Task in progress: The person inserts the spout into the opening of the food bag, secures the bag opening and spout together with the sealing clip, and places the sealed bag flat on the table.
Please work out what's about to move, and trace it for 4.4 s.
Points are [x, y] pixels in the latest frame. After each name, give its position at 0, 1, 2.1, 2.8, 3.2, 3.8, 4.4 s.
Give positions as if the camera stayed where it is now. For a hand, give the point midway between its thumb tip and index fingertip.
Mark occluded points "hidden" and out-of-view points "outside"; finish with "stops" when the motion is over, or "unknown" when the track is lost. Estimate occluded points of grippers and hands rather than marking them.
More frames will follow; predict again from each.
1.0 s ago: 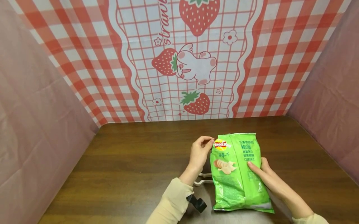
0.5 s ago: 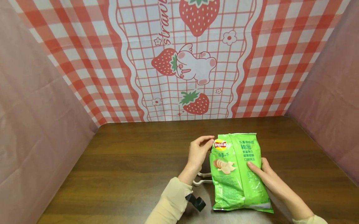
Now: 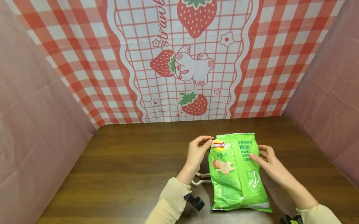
right hand: [258, 149] [241, 133] [219, 139] [219, 142] stops

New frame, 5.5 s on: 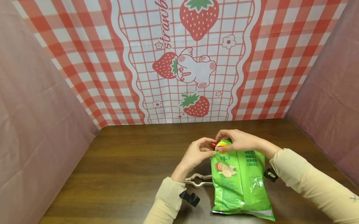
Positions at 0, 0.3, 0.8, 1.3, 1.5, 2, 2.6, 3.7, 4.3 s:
white sealing clip: [199, 180] [199, 180] [199, 180] [199, 180] [199, 180] [201, 180] [195, 170] [193, 165] [197, 166]
left hand: [219, 146] [218, 146] [207, 154] [200, 175] [199, 178] [195, 179] [192, 175] stops

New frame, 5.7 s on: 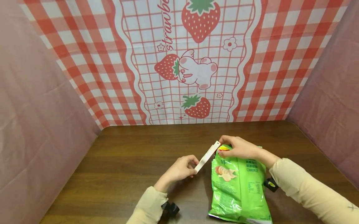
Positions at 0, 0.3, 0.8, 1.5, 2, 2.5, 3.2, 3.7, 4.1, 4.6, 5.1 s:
white sealing clip: [207, 157] [210, 159] [212, 156] [216, 154] [216, 153] [215, 154] [215, 155] [216, 156] stops
red spout: [215, 150] [214, 149] [212, 149] [212, 151] [210, 152] [209, 154] stops
left hand: [201, 168] [203, 169] [206, 167] [212, 160] [213, 161] [213, 164] [213, 163] [214, 162] [213, 156] stops
right hand: [221, 149] [221, 148] [219, 147] [219, 146] [217, 148] [217, 146] [220, 139] stops

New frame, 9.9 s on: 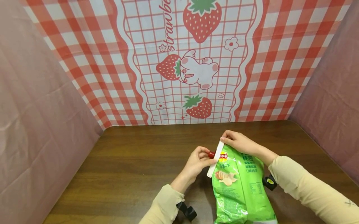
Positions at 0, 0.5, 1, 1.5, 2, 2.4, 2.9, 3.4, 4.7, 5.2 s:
green chip bag: [242, 187] [241, 186] [241, 186] [240, 185] [240, 186] [240, 186] [241, 186] [240, 185] [233, 181] [230, 178]
white sealing clip: [216, 157] [216, 157] [216, 157] [216, 157] [216, 157] [216, 157] [216, 157] [217, 157] [212, 152] [210, 150]
red spout: [211, 155] [211, 155] [211, 155] [211, 154] [212, 154] [212, 155] [212, 155] [212, 154] [207, 150] [205, 148]
left hand: [216, 156] [218, 158] [217, 164] [217, 164] [217, 164] [217, 164] [217, 164] [217, 164] [213, 159] [211, 157]
right hand: [224, 140] [224, 140] [224, 139] [224, 139] [224, 139] [224, 140] [224, 140] [224, 140] [228, 140] [235, 137]

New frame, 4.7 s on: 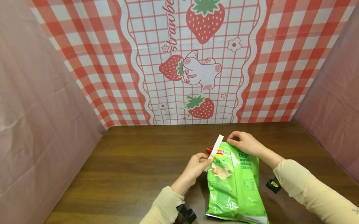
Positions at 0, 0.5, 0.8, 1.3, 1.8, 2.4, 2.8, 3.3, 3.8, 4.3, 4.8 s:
green chip bag: [235, 182] [232, 179] [232, 179] [228, 178] [225, 174] [221, 169] [218, 168] [217, 166] [216, 166] [216, 163] [217, 159]
white sealing clip: [214, 152] [212, 150] [211, 150] [209, 148] [206, 146] [201, 143] [198, 142] [197, 142] [196, 141] [196, 139] [198, 136]
red spout: [209, 151] [207, 149] [206, 149] [203, 147] [201, 145] [196, 143] [194, 142] [193, 140] [191, 140] [191, 138] [193, 134]
left hand: [215, 160] [213, 157] [212, 157] [209, 155] [206, 153] [202, 151] [200, 149] [198, 149] [197, 148] [199, 151] [201, 156]
right hand: [230, 141] [237, 138] [240, 139] [245, 141] [239, 149] [234, 160] [231, 163] [228, 165] [227, 163] [227, 160] [227, 156]

